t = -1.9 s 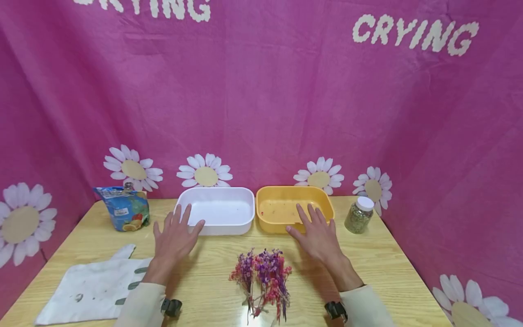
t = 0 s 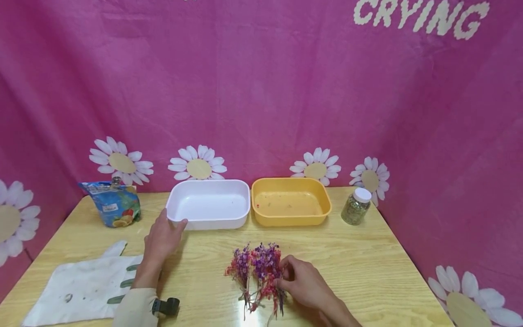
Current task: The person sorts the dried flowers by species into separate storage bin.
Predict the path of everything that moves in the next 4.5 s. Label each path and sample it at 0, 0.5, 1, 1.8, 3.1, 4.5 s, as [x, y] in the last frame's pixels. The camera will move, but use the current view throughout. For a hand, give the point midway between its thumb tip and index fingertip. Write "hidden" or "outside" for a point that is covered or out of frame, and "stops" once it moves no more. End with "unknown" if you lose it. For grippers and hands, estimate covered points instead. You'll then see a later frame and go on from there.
purple dried flower sprig: [273, 262] [272, 262] [272, 262] [279, 254] [260, 205] [236, 187]
right hand: [279, 272] [279, 276] [279, 275] [284, 268] [265, 215] [244, 192]

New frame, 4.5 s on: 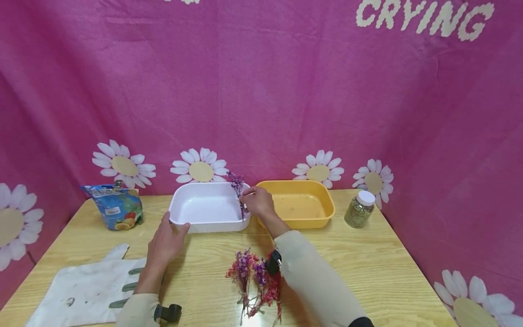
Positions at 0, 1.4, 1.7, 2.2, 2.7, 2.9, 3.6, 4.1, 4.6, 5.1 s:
purple dried flower sprig: [239, 190] [232, 202] stops
small purple dried flower sprig: [261, 272] [261, 272] [261, 272] [261, 272] [261, 272] [260, 271] [262, 272] [265, 269] [267, 264] [269, 258]
right hand: [246, 195] [263, 214] [265, 226] [271, 244] [268, 267] [267, 273] [268, 277] [269, 275] [270, 269] [273, 263]

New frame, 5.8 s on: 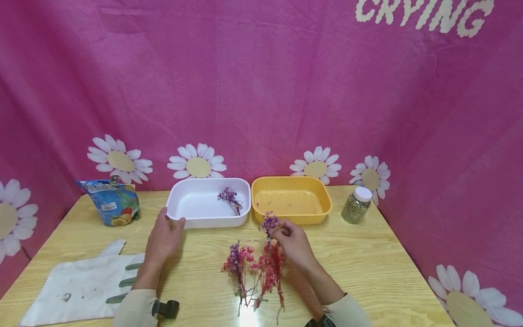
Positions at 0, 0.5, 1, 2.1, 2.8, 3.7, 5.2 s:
small purple dried flower sprig: [270, 225] [254, 206] [243, 195] [226, 202] stops
right hand: [273, 228] [258, 207] [250, 197] [245, 199] [246, 220] [245, 255] [249, 263]

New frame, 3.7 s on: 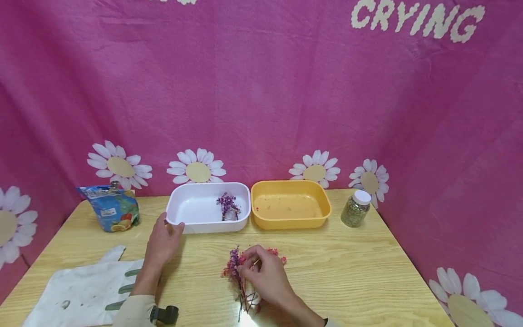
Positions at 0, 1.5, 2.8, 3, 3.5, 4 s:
branching purple dried flower sprig: [235, 264] [243, 259] [246, 249] stops

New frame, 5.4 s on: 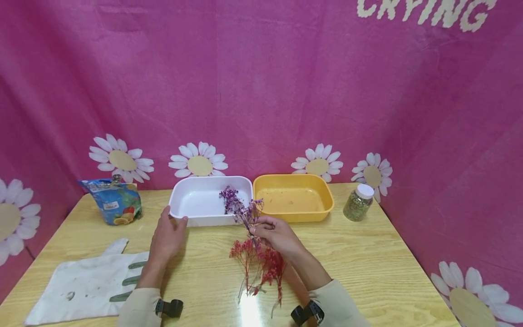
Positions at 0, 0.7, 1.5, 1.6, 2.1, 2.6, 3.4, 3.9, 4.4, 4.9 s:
branching purple dried flower sprig: [248, 215] [237, 191] [232, 196] stops
right hand: [255, 225] [244, 196] [246, 191] [249, 191] [270, 196] [289, 200] [325, 201] stops

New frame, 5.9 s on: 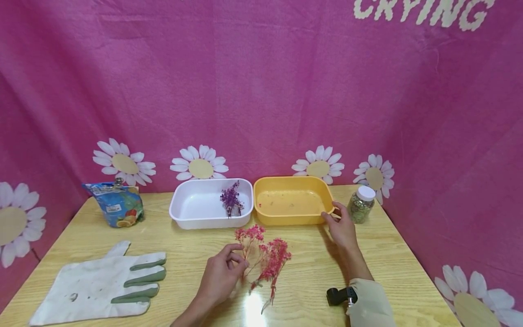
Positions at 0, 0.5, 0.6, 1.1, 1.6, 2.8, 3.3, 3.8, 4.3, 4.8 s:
pink dried flower sprig: [249, 242] [248, 238] [249, 236] [259, 220] [264, 199] [289, 198] stops
left hand: [251, 251] [249, 247] [250, 246] [261, 235] [269, 213] [279, 199] [278, 218] [275, 236] [272, 251] [268, 267]

